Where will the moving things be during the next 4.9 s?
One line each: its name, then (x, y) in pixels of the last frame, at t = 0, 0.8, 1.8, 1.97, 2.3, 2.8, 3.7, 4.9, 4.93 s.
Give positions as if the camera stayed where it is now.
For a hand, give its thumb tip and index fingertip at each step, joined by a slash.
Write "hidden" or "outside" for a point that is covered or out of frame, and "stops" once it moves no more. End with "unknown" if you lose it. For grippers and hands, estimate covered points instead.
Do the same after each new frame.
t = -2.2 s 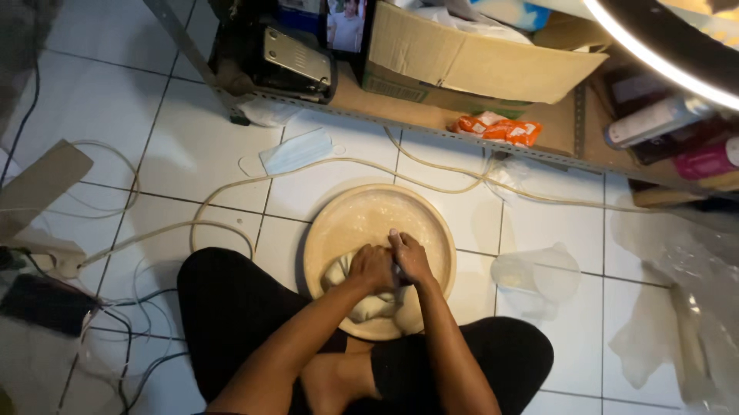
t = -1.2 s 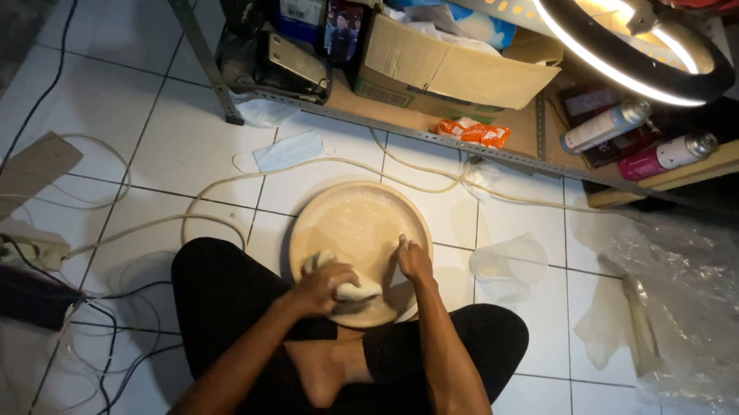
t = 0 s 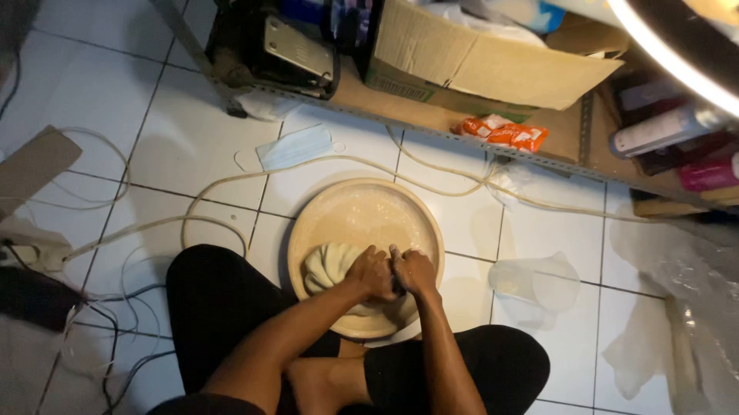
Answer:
pale dough lump: (344, 273) (357, 292) (361, 297) (369, 305) (366, 304) (361, 292) (354, 314) (339, 274) (342, 270)
left hand: (402, 301)/(389, 277) (371, 280)/(348, 254) (361, 267)/(353, 257) (387, 283)/(379, 268) (406, 281)/(389, 266) (397, 246)/(385, 253) (383, 326)/(378, 317) (327, 285)/(317, 253) (333, 282)/(323, 249)
right hand: (391, 259)/(400, 262) (378, 270)/(404, 274) (400, 261)/(407, 251) (402, 258)/(397, 253) (418, 256)/(394, 247) (407, 249)/(391, 244) (399, 240)/(385, 266) (409, 238)/(392, 251) (414, 237)/(395, 257)

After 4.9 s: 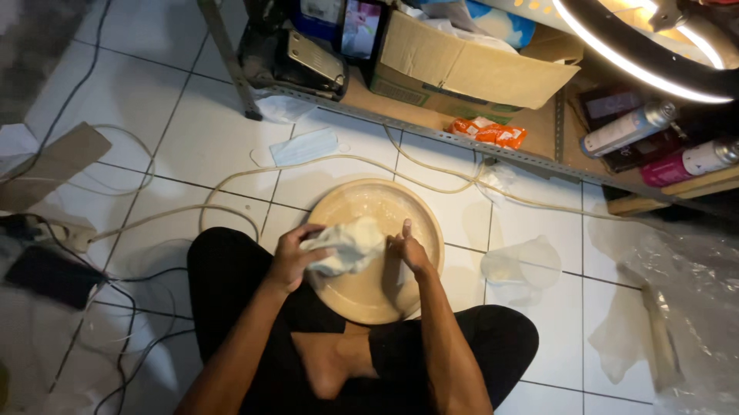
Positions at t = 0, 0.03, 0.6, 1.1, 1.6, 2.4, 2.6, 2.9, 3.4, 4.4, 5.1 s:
pale dough lump: (345, 247) (348, 243) (368, 252) (378, 254) (377, 252) (372, 273) (370, 275) (367, 277) (370, 264) (358, 281) (373, 280)
left hand: (335, 256)/(326, 229) (340, 253)/(332, 225) (384, 269)/(380, 218) (401, 260)/(386, 233) (402, 256)/(391, 234) (378, 291)/(378, 250) (373, 288)/(375, 247) (376, 289)/(376, 256) (400, 273)/(379, 246) (373, 289)/(371, 273) (385, 282)/(371, 256)
right hand: (407, 219)/(391, 236) (411, 219)/(394, 241) (380, 233)/(386, 237) (393, 224)/(393, 242) (404, 220)/(402, 236) (392, 257)/(400, 263) (377, 250)/(384, 247) (381, 252)/(387, 256) (390, 232)/(395, 245) (380, 283)/(390, 266) (405, 273)/(407, 268)

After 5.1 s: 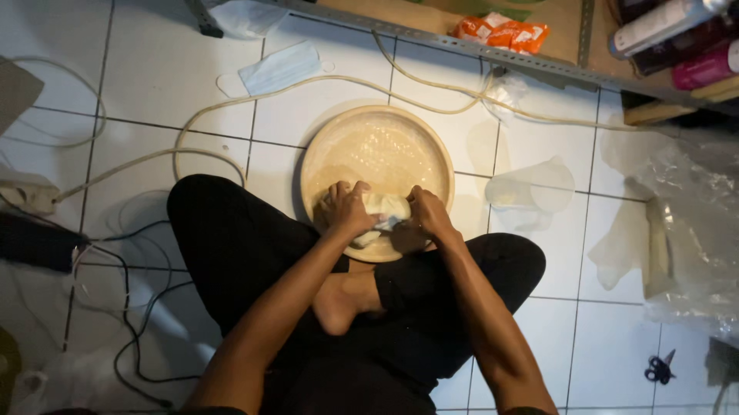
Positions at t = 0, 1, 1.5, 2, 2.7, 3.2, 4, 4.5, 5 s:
pale dough lump: (373, 217) (349, 213) (346, 213) (364, 212) (374, 207) (368, 215) (367, 225) (367, 218) (363, 227)
left hand: (386, 219)/(369, 192) (333, 215)/(337, 178) (339, 231)/(324, 196) (366, 214)/(356, 220) (405, 189)/(385, 183) (398, 176)/(383, 177) (395, 237)/(385, 212) (392, 238)/(389, 192) (353, 246)/(366, 213)
right hand: (405, 206)/(407, 201) (356, 201)/(362, 186) (369, 175)/(380, 184) (387, 178)/(402, 175) (407, 154)/(384, 178) (393, 161)/(385, 189) (399, 163)/(403, 184) stops

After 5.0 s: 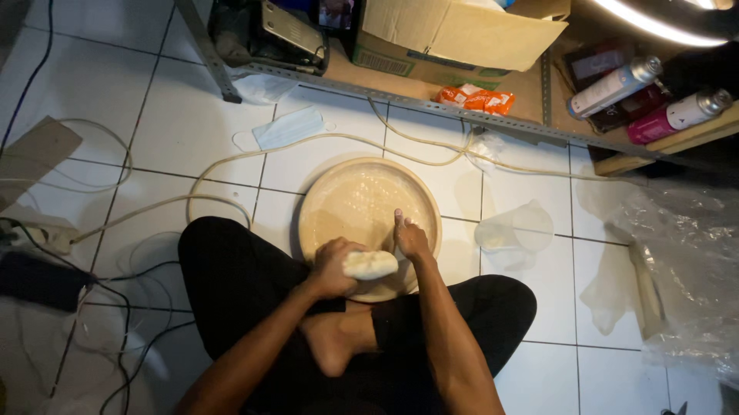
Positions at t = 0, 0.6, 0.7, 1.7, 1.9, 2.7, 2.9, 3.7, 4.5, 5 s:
pale dough lump: (363, 264) (381, 221) (383, 226) (372, 239) (372, 242) (368, 256) (367, 260) (367, 267) (370, 256) (375, 259)
left hand: (352, 283)/(365, 251) (373, 229)/(362, 200) (376, 244)/(368, 207) (387, 200)/(378, 219) (386, 195)/(378, 213) (390, 213)/(387, 207) (381, 227)/(380, 224) (386, 234)/(375, 235) (381, 215)/(371, 214) (387, 236)/(374, 226)
right hand: (398, 207)/(403, 225) (412, 193)/(410, 216) (416, 190)/(401, 213) (383, 215)/(382, 225) (393, 203)/(386, 225) (388, 217)/(390, 218) (378, 235)/(382, 235) (379, 236)/(388, 246) (390, 219)/(403, 220) (395, 267)/(414, 257)

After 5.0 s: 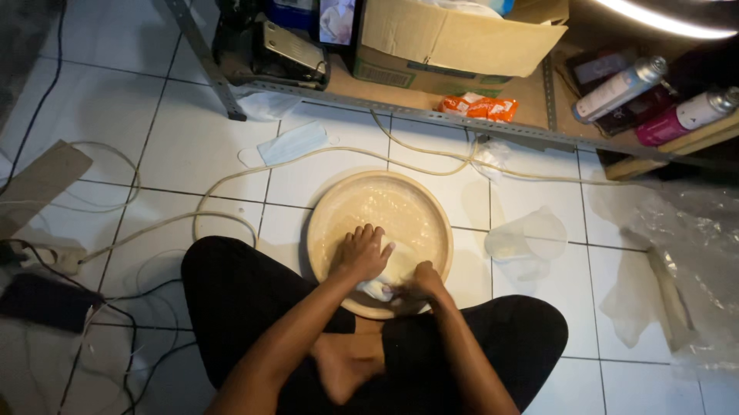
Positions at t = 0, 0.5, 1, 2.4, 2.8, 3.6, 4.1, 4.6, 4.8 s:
pale dough lump: (382, 271) (376, 268) (372, 266) (372, 255) (379, 259) (367, 243) (368, 242) (373, 250) (372, 251)
left hand: (393, 246)/(380, 237) (386, 237)/(375, 231) (380, 247)/(399, 220) (389, 218)/(384, 219) (368, 277)/(388, 230) (377, 251)/(381, 221) (384, 237)/(380, 213) (391, 209)/(385, 215) (391, 208)/(384, 213)
right hand: (403, 278)/(422, 267) (383, 269)/(405, 268) (382, 269)/(384, 249) (390, 213)/(407, 211) (371, 275)/(392, 227) (370, 234)/(390, 213) (384, 201)/(397, 216) (386, 210)/(386, 213) (391, 215)/(394, 219)

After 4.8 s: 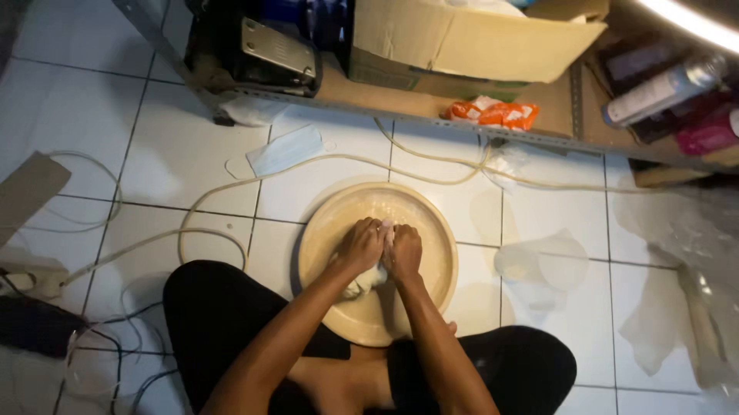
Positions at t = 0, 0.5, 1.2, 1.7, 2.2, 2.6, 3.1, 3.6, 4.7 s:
pale dough lump: (367, 271) (371, 257) (358, 286) (361, 279) (366, 274) (368, 268) (363, 263) (368, 260) (374, 268)
left hand: (388, 226)/(381, 228) (382, 207)/(377, 222) (361, 295)/(376, 268) (368, 259)/(370, 250) (384, 238)/(373, 248) (384, 233)/(381, 236) (369, 275)/(326, 255) (364, 271)/(347, 257) (392, 275)/(367, 259)
right hand: (388, 232)/(392, 234) (392, 211)/(395, 227) (376, 289)/(384, 268) (368, 271)/(378, 253) (384, 248)/(388, 253) (390, 228)/(397, 244) (376, 275)/(393, 235) (372, 276)/(390, 236) (380, 286)/(393, 241)

